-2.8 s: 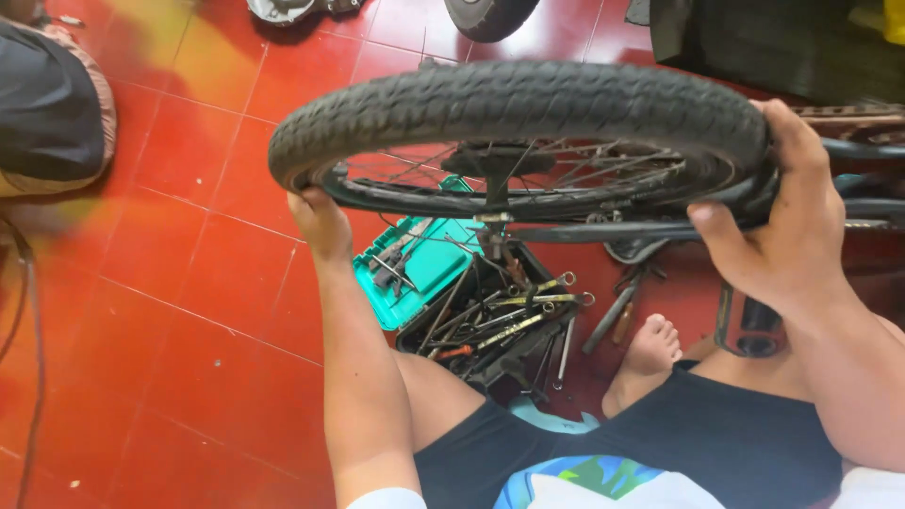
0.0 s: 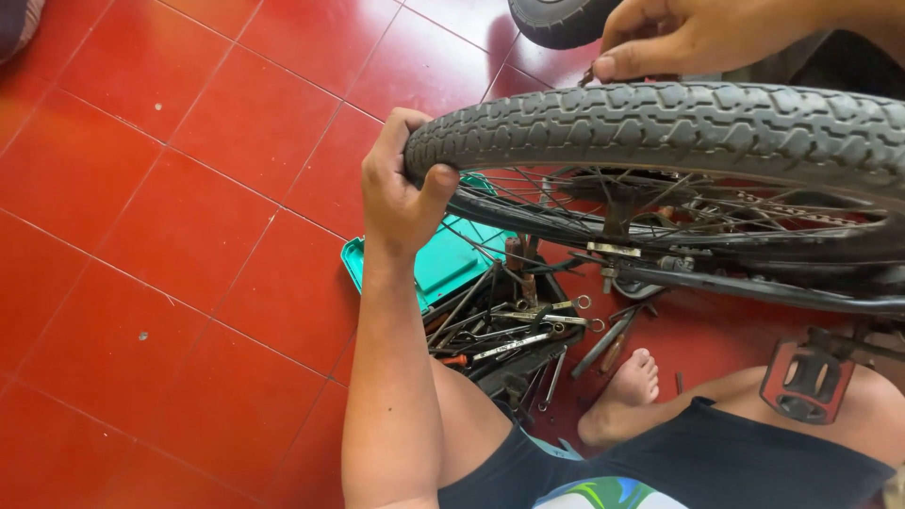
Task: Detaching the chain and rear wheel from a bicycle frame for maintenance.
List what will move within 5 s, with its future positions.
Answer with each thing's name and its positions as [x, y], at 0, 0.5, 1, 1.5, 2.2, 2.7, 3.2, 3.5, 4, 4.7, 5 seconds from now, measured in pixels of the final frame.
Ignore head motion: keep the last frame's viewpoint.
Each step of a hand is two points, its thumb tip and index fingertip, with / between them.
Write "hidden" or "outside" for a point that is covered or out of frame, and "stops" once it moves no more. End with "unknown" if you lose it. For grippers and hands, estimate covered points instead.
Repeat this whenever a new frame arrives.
bicycle rear wheel with black tire: [636, 163] [654, 163] [673, 168] [670, 165] [638, 185] [662, 193] [673, 232] [623, 264] [611, 270] [675, 253] [675, 247]
rusty bicycle chain: hidden [787, 207] [787, 207] [787, 207] [584, 100] [607, 90] [625, 103] [653, 116] [632, 129] [628, 122] [616, 136]
rear derailleur: hidden [639, 73] [639, 73] [639, 73] [610, 95] [649, 114] [610, 135] [625, 133] [607, 145] [644, 143] [631, 148]
left hand: [459, 168]/[440, 141] [461, 173]/[442, 139] [468, 168]/[448, 137] [454, 170]/[442, 140] [445, 181]/[428, 152] [452, 193]/[437, 157] [445, 195]/[436, 155] [431, 155]/[431, 146] [436, 140]/[435, 142] [464, 147]/[451, 143] [468, 180]/[431, 175]

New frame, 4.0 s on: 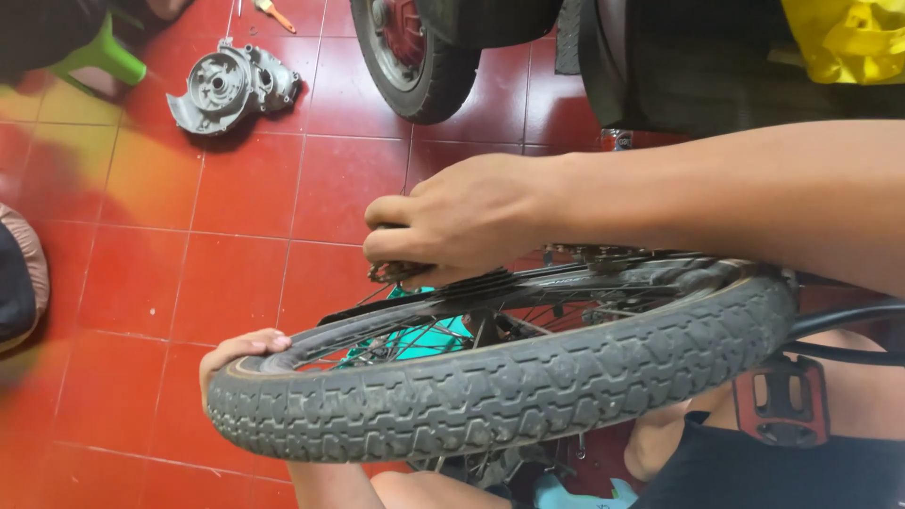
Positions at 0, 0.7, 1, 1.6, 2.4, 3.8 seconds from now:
bicycle rear wheel with black tire: [495, 353] [504, 350] [498, 347] [497, 326] [439, 301] [454, 333]
rusty bicycle chain: [396, 269] [393, 259] [379, 289] [701, 274] stops
rear derailleur: [407, 269] [440, 250] [424, 266] [382, 285] stops
left hand: [254, 345]/[269, 332] [250, 368]/[246, 362] [240, 418]/[261, 377] [278, 373]/[255, 352] [223, 403]/[264, 314] [249, 368]/[264, 299]
right hand: [418, 281]/[394, 253] [443, 272]/[416, 240] [428, 288]/[391, 261] [639, 241]/[567, 224] [638, 330]/[688, 298] [660, 393]/[675, 339]

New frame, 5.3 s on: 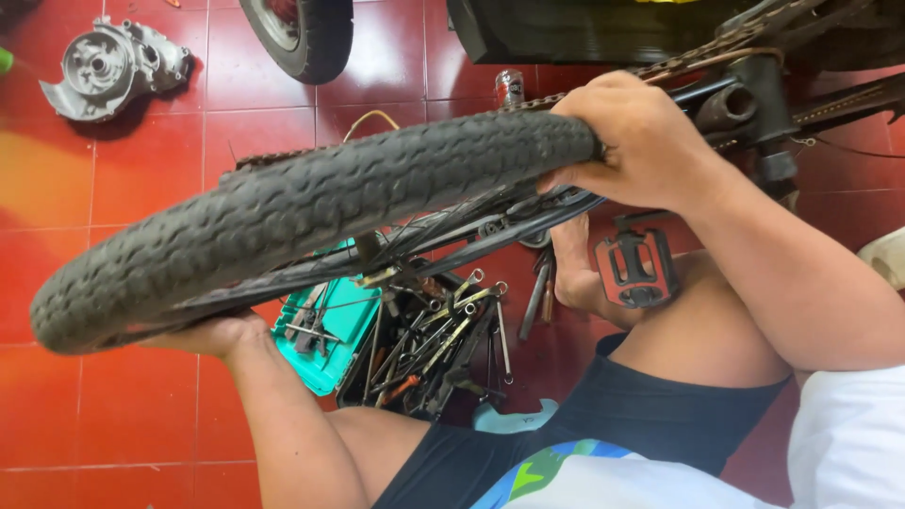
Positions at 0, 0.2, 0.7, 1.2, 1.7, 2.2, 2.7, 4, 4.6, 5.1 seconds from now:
bicycle rear wheel with black tire: [325, 219] [311, 222] [368, 240] [318, 195] [286, 210] [334, 205] [332, 202] [330, 198] [304, 228] [325, 304]
rusty bicycle chain: [544, 102] [544, 102] [544, 102] [544, 102] [544, 102] [544, 102] [544, 102] [544, 102] [544, 102] [502, 136]
left hand: [232, 323]/[241, 264] [223, 322]/[230, 264] [163, 326]/[168, 259] [24, 370]/outside outside outside/[21, 219] [47, 137]/[43, 166] [200, 291]/[59, 218] [156, 289]/[43, 323] [10, 364]/outside
right hand: [551, 194]/[548, 135] [552, 193]/[556, 143] [601, 124]/[613, 99] [605, 171]/[618, 103] [519, 235]/[519, 178] [536, 236]/[534, 199] [539, 263]/[512, 211] [477, 218]/[480, 156] [504, 210]/[504, 173] [541, 159]/[486, 197]

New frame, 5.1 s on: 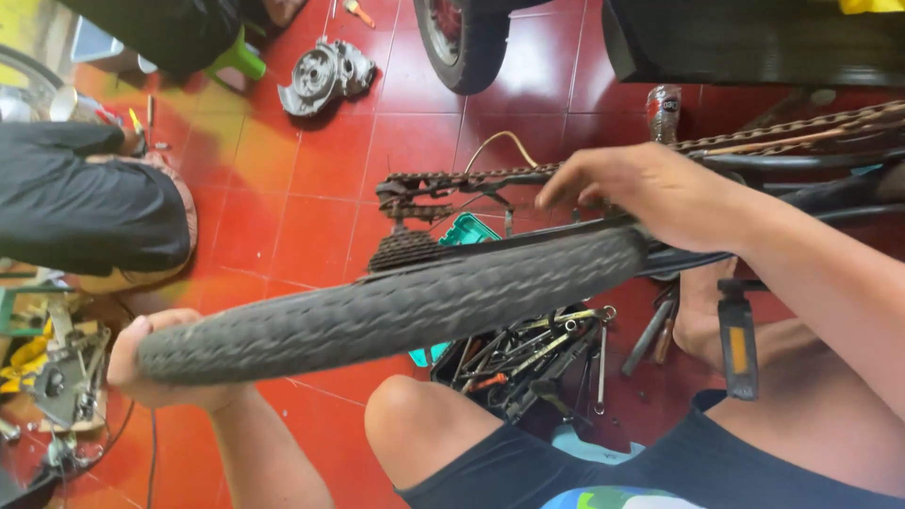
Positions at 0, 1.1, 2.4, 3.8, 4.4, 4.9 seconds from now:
bicycle rear wheel with black tire: [396, 304] [402, 313] [297, 375] [253, 355] [331, 291] [326, 291]
rusty bicycle chain: [566, 170] [499, 169] [491, 171] stops
left hand: [169, 327]/[148, 336] [188, 361]/[155, 376] [240, 429]/[185, 448] [230, 352]/[201, 379] [343, 319]/[318, 299] [323, 356]/[316, 331]
right hand: [611, 194]/[547, 228] [523, 195]/[510, 185] [393, 291]/[368, 260] [519, 340]/[473, 305] [535, 359]/[499, 318] [559, 310]/[518, 240]

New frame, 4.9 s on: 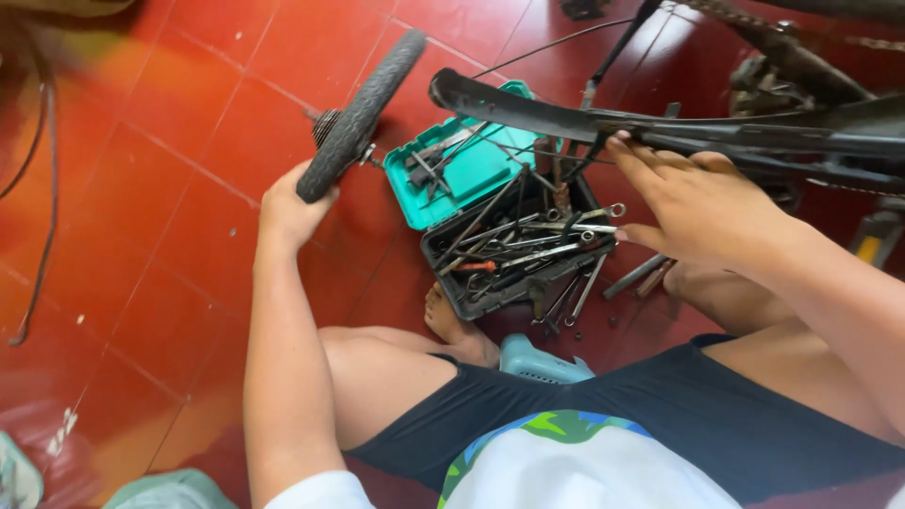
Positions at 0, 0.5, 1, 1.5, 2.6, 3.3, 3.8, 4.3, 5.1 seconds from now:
bicycle rear wheel with black tire: [356, 120] [409, 181] [418, 168] [414, 169] [408, 161] [421, 163] stops
rusty bicycle chain: [749, 20] [749, 20] [749, 20] [749, 20] [749, 20] [749, 20] [742, 16] [668, 18] [668, 37]
rear derailleur: [583, 7] [583, 7] [583, 7] [583, 7] [583, 7] [583, 7] outside [539, 3] [540, 20]
left hand: [327, 195]/[326, 163] [440, 275]/[439, 241] [473, 257]/[476, 210] [457, 245]/[471, 189] [459, 236]/[469, 192] [518, 59]/outside [582, 49]/outside [558, 46]/outside [549, 66]/outside
right hand: [627, 233]/[620, 143] [616, 228]/[617, 147] [617, 242]/[609, 166] [623, 229]/[607, 153] [611, 216]/[606, 167] [658, 177]/[646, 123] outside [640, 58]/[643, 14] [656, 54]/[642, 8]

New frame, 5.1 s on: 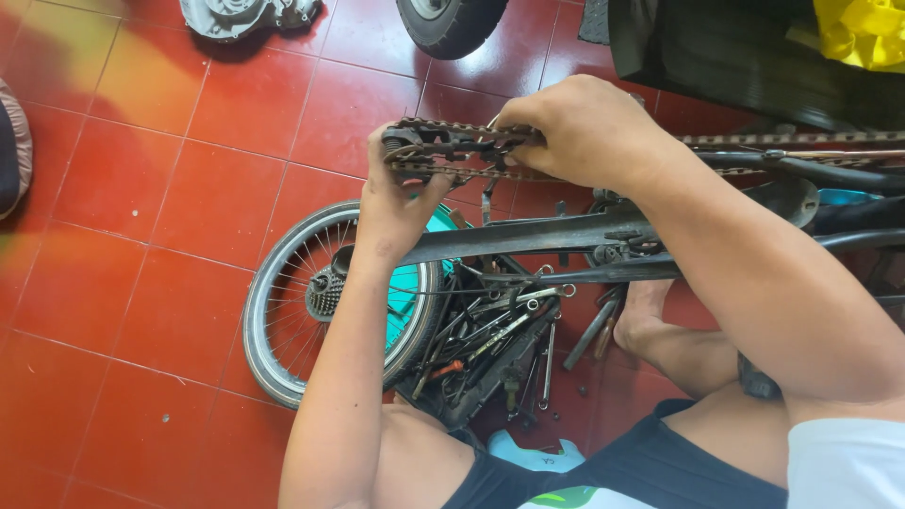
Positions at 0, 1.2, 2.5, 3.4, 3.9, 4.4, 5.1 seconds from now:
rusty bicycle chain: [530, 144] [481, 76] [447, 158] [529, 169] [533, 131] [505, 143] [568, 152]
rear derailleur: [424, 151] [414, 176] [411, 196] [463, 158] [461, 160] [455, 156] [406, 169]
left hand: [445, 182]/[404, 125] [456, 166]/[450, 112] [434, 184]/[441, 168] [446, 206]/[446, 134] [476, 175]/[459, 141] [471, 174]/[457, 139] [460, 169]/[411, 129]
right hand: [526, 157]/[503, 127] [464, 46]/[463, 32] [451, 166]/[424, 148] [535, 159]/[517, 141] [527, 137]/[517, 111] [525, 160]/[525, 143] [528, 244]/[516, 191]

